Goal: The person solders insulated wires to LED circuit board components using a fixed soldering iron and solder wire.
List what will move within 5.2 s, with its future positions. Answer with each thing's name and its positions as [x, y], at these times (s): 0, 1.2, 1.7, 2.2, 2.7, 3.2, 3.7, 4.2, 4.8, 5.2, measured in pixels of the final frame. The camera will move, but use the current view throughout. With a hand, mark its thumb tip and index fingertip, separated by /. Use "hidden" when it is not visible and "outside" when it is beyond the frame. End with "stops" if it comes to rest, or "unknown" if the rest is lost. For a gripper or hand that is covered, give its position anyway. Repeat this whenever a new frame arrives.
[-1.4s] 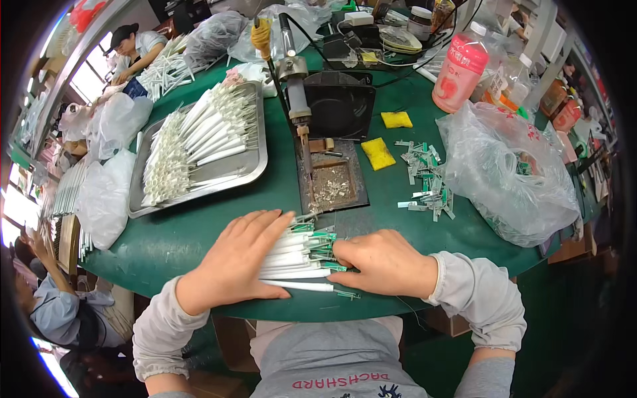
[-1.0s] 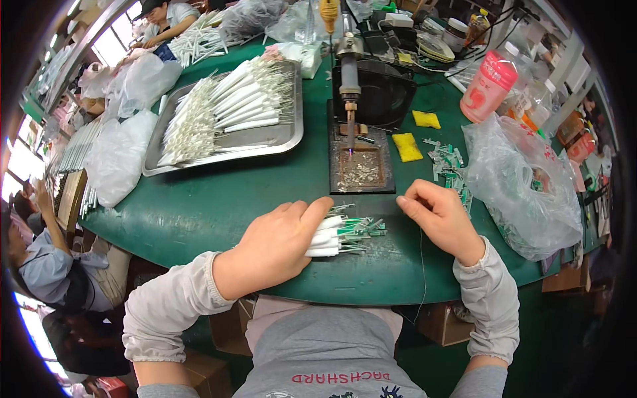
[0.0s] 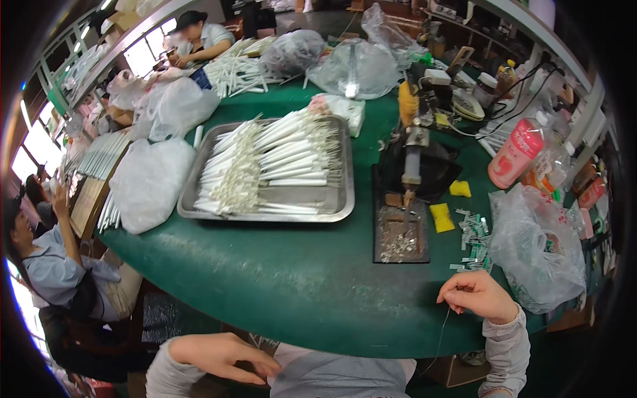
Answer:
thin solder wire: [443, 328] [478, 329] [418, 301] [411, 317] [406, 311] [403, 310] [403, 307] [413, 297] [406, 300] [405, 298]
white tapered tube with wires: hidden hidden [347, 283] [309, 273] [343, 288] [342, 295] [345, 291] [350, 280] [357, 267] [348, 273]
small green circuit board: hidden hidden [403, 283] [392, 295] [390, 277] [385, 278] [387, 276] [392, 260] [393, 250] [392, 248]
left hand: [261, 381]/[278, 367] [327, 192]/[334, 188] [370, 286]/[380, 273] [372, 291]/[378, 290] [370, 289]/[374, 283] [369, 294]/[370, 288] [369, 288]/[372, 286] [377, 269]/[376, 268] [383, 259]/[382, 257] [381, 258]/[381, 256]
right hand: [446, 294]/[440, 299] [471, 283]/[473, 277] [414, 294]/[412, 282] [396, 290]/[388, 294] [400, 278]/[396, 279] [397, 275]/[392, 280] [397, 273]/[392, 276] [412, 267]/[417, 262] [403, 266]/[412, 267] [403, 266]/[412, 267]

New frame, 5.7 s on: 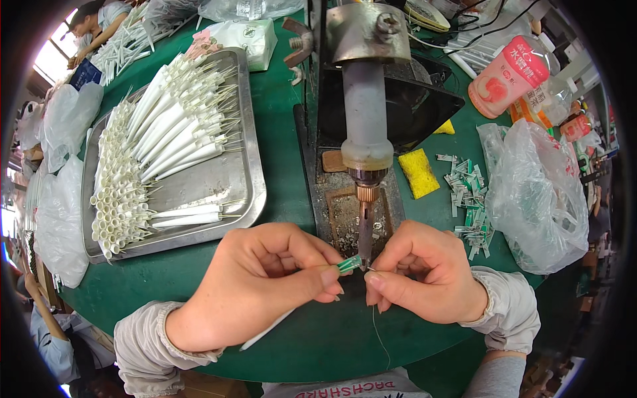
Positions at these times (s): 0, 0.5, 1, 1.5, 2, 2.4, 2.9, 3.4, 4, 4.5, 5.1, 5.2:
thin solder wire: [378, 336] [450, 346] [481, 314] [473, 311] [470, 314] [440, 324] [384, 337] stops
white tapered tube with wires: [274, 324] [264, 320] [257, 317] [277, 315] stops
small green circuit board: [349, 264] [340, 274] [350, 312] [346, 319] stops
white tapered tube with wires: hidden hidden hidden hidden [217, 176] [246, 238] [292, 316] stops
small green circuit board: hidden hidden [430, 229] [429, 228] [429, 234] [378, 294] [342, 297] stops
left hand: [332, 273]/[326, 272] [322, 283]/[319, 281] [332, 319]/[332, 317] [210, 158]/[215, 148] [212, 193]/[228, 176] [296, 301]/[303, 293] [323, 316]/[326, 308] [325, 316]/[323, 311] [321, 313]/[323, 310] [325, 315]/[325, 312] [322, 312]/[324, 309] [325, 307]/[323, 305]
right hand: [371, 277]/[384, 275] [416, 309]/[431, 297] [449, 247]/[452, 237] [435, 239]/[441, 228] [443, 243]/[446, 235] [402, 297]/[394, 288] [363, 295]/[348, 287] [358, 297]/[345, 294] [361, 299]/[345, 288] stops

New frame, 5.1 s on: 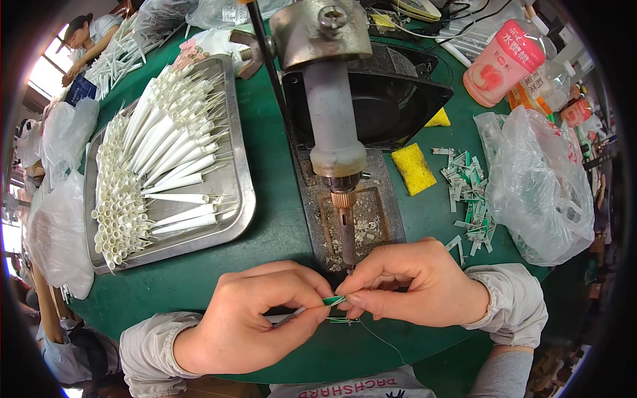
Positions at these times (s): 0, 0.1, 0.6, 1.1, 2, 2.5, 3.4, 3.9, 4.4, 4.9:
thin solder wire: [379, 337] [379, 337] [380, 336] [381, 337] [388, 332] [381, 334] [396, 336] [467, 315] [466, 322] [429, 350]
white tapered tube with wires: [283, 317] [282, 317] [283, 317] [281, 318] [294, 296] [294, 298] hidden hidden [257, 310] [257, 310]
small green circuit board: [334, 299] [334, 300] [334, 301] [335, 301] [343, 273] [348, 274] [339, 268] [327, 306] stops
small green circuit board: hidden hidden hidden hidden hidden hidden hidden [447, 248] [422, 259] [365, 301]
left hand: [317, 314]/[319, 312] [319, 310]/[317, 308] [320, 315]/[318, 313] [319, 317]/[321, 316] [321, 289]/[324, 287] [328, 287]/[327, 288] [319, 285]/[317, 285] [308, 314]/[307, 315] [198, 198]/[203, 189] [206, 202]/[211, 192]
right hand: [354, 303]/[346, 291] [357, 299]/[342, 289] [356, 302]/[341, 292] [357, 299]/[343, 290] [368, 291]/[385, 284] [366, 281]/[384, 278] [379, 278]/[392, 275] [458, 257]/[462, 247] [436, 258]/[437, 253] [378, 303]/[374, 299]

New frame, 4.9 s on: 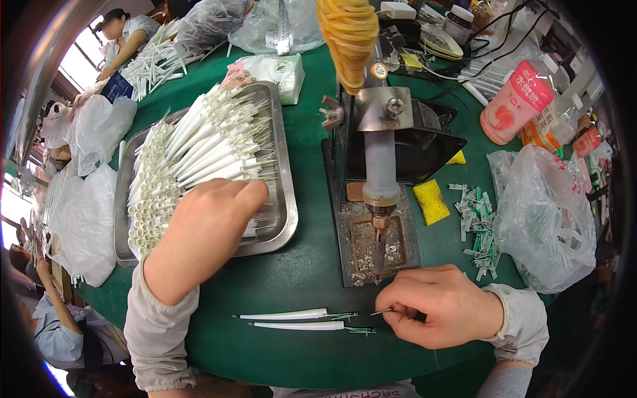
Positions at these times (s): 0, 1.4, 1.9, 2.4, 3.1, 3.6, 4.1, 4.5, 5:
thin solder wire: [435, 356] [394, 348] [392, 346] [388, 346] [382, 346] [382, 344] [454, 341] [483, 313] [487, 310]
white tapered tube with wires: hidden [317, 321] [318, 320] [329, 301] [315, 317] [304, 330] [312, 295] [306, 296] [280, 290]
small green circuit board: [382, 311] [361, 309] [361, 309] [363, 290] [363, 285] [366, 280] [349, 292] [345, 292] [341, 292]
left hand: [248, 215]/[253, 207] [343, 325]/[345, 320] [347, 323]/[348, 320] [348, 301]/[347, 304] [350, 296]/[348, 298] [348, 289]/[341, 290] [330, 300]/[326, 301] [322, 298]/[321, 298] [261, 234]/[263, 225]
right hand: [393, 315]/[391, 309] [383, 312]/[373, 303] [383, 311]/[374, 302] [387, 304]/[393, 289] [386, 297]/[397, 282] [387, 291]/[396, 277] [428, 284]/[440, 277] [462, 195]/[463, 189] [472, 192]/[476, 186]

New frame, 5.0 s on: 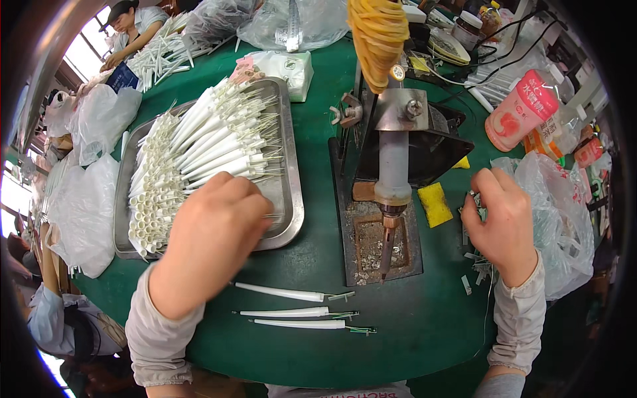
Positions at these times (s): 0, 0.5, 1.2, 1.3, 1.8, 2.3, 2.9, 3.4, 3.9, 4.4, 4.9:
thin solder wire: [487, 313] [463, 330] [422, 353] [410, 352] [406, 351] [408, 350] [412, 360] [401, 344] [402, 343] [402, 343] [411, 345]
white tapered tube with wires: hidden [239, 206] [250, 297] [253, 310] [267, 321] hidden hidden [316, 317] [317, 319] [315, 316] [319, 300]
small green circuit board: [475, 197] [415, 296] [379, 329] [379, 339] [383, 342] [367, 328] [365, 316] [364, 306] [362, 306] [364, 304] [366, 285]
left hand: [264, 230]/[267, 221] [255, 214]/[255, 206] [342, 326]/[346, 319] [342, 329]/[346, 327] [344, 329]/[345, 335] [336, 320]/[346, 315] [343, 327]/[350, 322] [349, 319]/[348, 313] [348, 319]/[347, 317] [345, 316]/[347, 313] [349, 297]/[347, 296]
right hand: [475, 197]/[480, 190] [425, 297]/[429, 288] [389, 331]/[387, 319] [387, 336]/[382, 325] [385, 337]/[377, 329] [381, 325]/[378, 316] [378, 325]/[378, 317] [381, 309]/[374, 299] unknown

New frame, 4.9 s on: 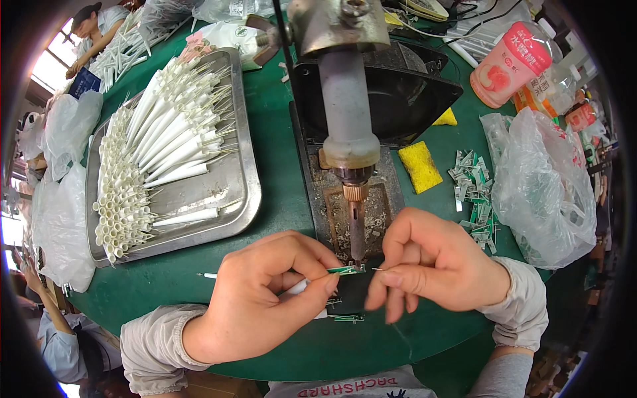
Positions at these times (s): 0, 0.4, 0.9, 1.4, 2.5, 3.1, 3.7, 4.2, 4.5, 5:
thin solder wire: [403, 338] [389, 331] [387, 331] [384, 329] [482, 293] [479, 292] [483, 295] [400, 341] [387, 343] [385, 344]
white tapered tube with wires: [292, 291] [295, 288] [295, 284] hidden [263, 299] [263, 299] [263, 299] hidden hidden hidden
small green circuit board: [344, 270] [348, 267] [343, 266] [345, 259] [335, 288] [335, 288] [335, 288] hidden hidden hidden
white tapered tube with wires: hidden hidden hidden hidden hidden hidden [193, 256] [291, 324] stops
left hand: [327, 284]/[323, 284] [334, 279]/[328, 280] [331, 278]/[324, 280] [324, 267]/[313, 267] [272, 257]/[266, 245] [202, 183]/[201, 177] [224, 239]/[231, 223] [318, 323]/[323, 316] [325, 319]/[326, 313] [325, 320]/[325, 316]
right hand: [383, 280]/[389, 269] [379, 282]/[390, 269] [378, 281]/[388, 268] [373, 279]/[384, 265] [465, 174]/[465, 172] [457, 185]/[455, 179] [455, 194]/[464, 191] [376, 307]/[372, 294] [367, 301]/[354, 289] [365, 305]/[353, 292]

